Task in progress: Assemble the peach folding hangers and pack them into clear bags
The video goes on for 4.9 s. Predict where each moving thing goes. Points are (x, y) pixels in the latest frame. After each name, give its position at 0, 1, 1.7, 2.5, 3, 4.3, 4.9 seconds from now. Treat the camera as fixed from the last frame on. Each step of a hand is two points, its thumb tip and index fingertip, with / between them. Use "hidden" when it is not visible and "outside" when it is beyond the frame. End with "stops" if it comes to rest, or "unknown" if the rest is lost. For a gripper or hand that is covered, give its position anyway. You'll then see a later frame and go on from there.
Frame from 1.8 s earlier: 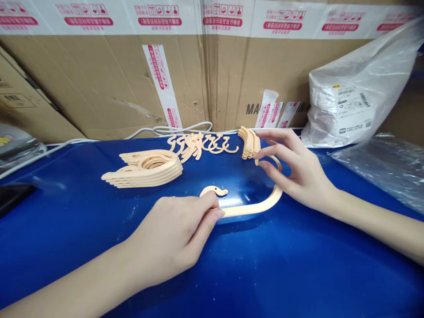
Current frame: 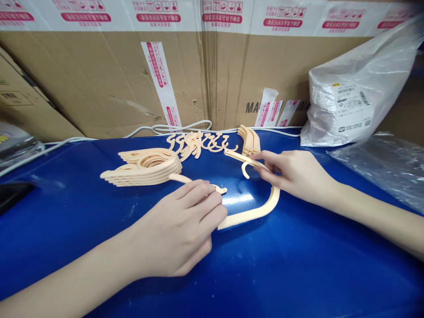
peach folding hanger: (252, 187) (249, 184) (246, 184) (242, 192) (240, 196) (222, 195) (205, 187)
small peach hanger clip: (217, 189) (217, 189) (217, 189) (217, 189) (217, 189) (217, 189) (231, 189)
left hand: (210, 224)/(220, 221) (225, 214)/(224, 202) (214, 207)/(223, 202) (214, 208)/(221, 202) (218, 206)/(222, 205) (217, 191)/(201, 196) (205, 178)/(200, 165)
right hand: (258, 169)/(251, 161) (258, 171)/(251, 164) (254, 173)/(249, 167) (248, 186)/(238, 175) (247, 190)/(237, 180) (236, 204)/(227, 200) (248, 189)/(242, 183)

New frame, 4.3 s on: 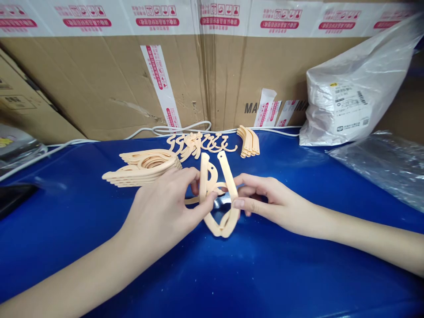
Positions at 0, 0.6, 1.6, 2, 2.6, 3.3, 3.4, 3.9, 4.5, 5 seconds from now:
peach folding hanger: (219, 194) (203, 187) (209, 182) (209, 182) (212, 182) (216, 181) (216, 181) stops
small peach hanger clip: (207, 193) (229, 188) (274, 188) (258, 181) (252, 182) (255, 174) (255, 173) (253, 174) (256, 173) (253, 181)
left hand: (215, 191)/(199, 196) (203, 178)/(199, 166) (207, 171)/(202, 172) (204, 172)/(200, 175) (232, 201)/(226, 196) (231, 195)/(220, 198) (231, 193)/(221, 198) (231, 188)/(220, 194) (229, 187)/(232, 189) (228, 191)/(222, 202)
right hand: (232, 203)/(224, 199) (245, 188)/(240, 183) (254, 179)/(258, 177) (257, 179)/(257, 182) (252, 187)/(251, 186) (255, 175)/(257, 178) (255, 172)/(257, 178) (248, 178)/(253, 185) (246, 178)/(253, 189) (246, 187)/(248, 182)

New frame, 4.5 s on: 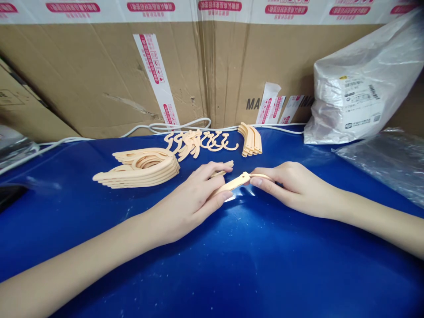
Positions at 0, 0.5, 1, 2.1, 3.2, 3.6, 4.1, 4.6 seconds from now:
small peach hanger clip: (261, 176) (257, 185) (253, 182) (257, 181) (254, 185) (256, 180) (253, 186) (253, 187)
left hand: (230, 193)/(234, 194) (230, 198)/(223, 209) (230, 197)/(226, 207) (232, 198)/(230, 204) (233, 200)/(235, 203) (233, 200)/(236, 201) (232, 203)/(229, 210) (231, 204)/(227, 210)
right hand: (250, 182)/(257, 194) (250, 192)/(252, 185) (250, 186)/(240, 175) (244, 187)/(255, 196) (245, 192)/(256, 195) (245, 192)/(257, 199) (244, 194)/(263, 200) (243, 193)/(261, 200)

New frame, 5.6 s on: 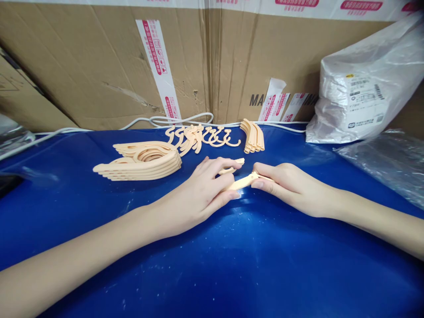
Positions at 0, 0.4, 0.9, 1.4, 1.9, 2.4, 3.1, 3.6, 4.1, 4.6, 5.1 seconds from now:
peach folding hanger: (226, 178) (225, 177) (226, 178) (226, 179) (226, 181) (226, 182) (216, 198) (211, 199) (211, 199) (213, 194) (218, 189)
small peach hanger clip: (260, 177) (261, 175) (261, 179) (260, 180) (258, 182) hidden hidden (239, 210) (237, 216) (236, 218) (230, 198)
left hand: (239, 193)/(235, 200) (238, 192)/(234, 198) (239, 194)/(232, 199) (238, 194)/(233, 200) (237, 195)/(230, 201) (237, 197)/(230, 202) (225, 186)/(229, 188) (219, 176)/(222, 162) (221, 179)/(225, 159) (218, 183)/(226, 161) (224, 192)/(238, 176)
right hand: (250, 183)/(267, 191) (250, 182)/(265, 188) (249, 183)/(265, 191) (250, 184)/(266, 192) (249, 189)/(261, 192) (250, 191)/(262, 189) (266, 228)/(269, 235) (257, 238)/(250, 250) (246, 267)/(251, 245) (256, 243)/(255, 249) (260, 202)/(260, 212)

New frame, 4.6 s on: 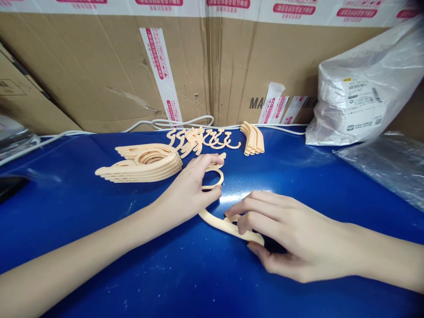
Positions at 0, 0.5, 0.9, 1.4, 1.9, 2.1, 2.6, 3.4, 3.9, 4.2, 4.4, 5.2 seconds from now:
peach folding hanger: (213, 196) (218, 191) (222, 191) (237, 196) (236, 194) (237, 192) (240, 188) (238, 186) (169, 132) (140, 136) (140, 140) (141, 151)
small peach hanger clip: (236, 219) (230, 200) (230, 197) (247, 203) (252, 189) (251, 185) (252, 176) (249, 174) (183, 126) (154, 129) hidden hidden
left hand: (218, 185)/(226, 164) (224, 194)/(237, 178) (224, 184)/(239, 178) (224, 196)/(241, 180) (238, 216)/(240, 177) (239, 215)/(238, 176) (248, 219)/(235, 168) (244, 214)/(235, 164) (178, 148)/(180, 123) (147, 143)/(143, 119) unknown
right hand: (255, 244)/(254, 250) (259, 204)/(259, 214) (259, 192)/(255, 199) (258, 181)/(255, 181) (249, 215)/(235, 172) (250, 212)/(239, 169) (255, 183)/(265, 194) (253, 180)/(263, 193) (256, 173)/(252, 174) (252, 189)/(238, 178) stops

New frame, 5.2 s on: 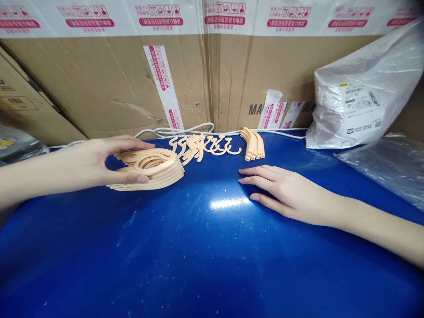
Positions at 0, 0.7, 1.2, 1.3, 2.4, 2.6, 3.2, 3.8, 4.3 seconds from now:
curved peach hanger arm: (260, 142) (260, 142) (260, 142) (260, 142) (260, 142) (260, 142) (260, 142) (266, 135) (266, 137)
left hand: (150, 172)/(151, 148) (139, 178)/(139, 144) (124, 183)/(139, 144) (123, 184)/(139, 144) (202, 179)/(210, 150) (226, 195)/(233, 179) (225, 182)/(225, 174) stops

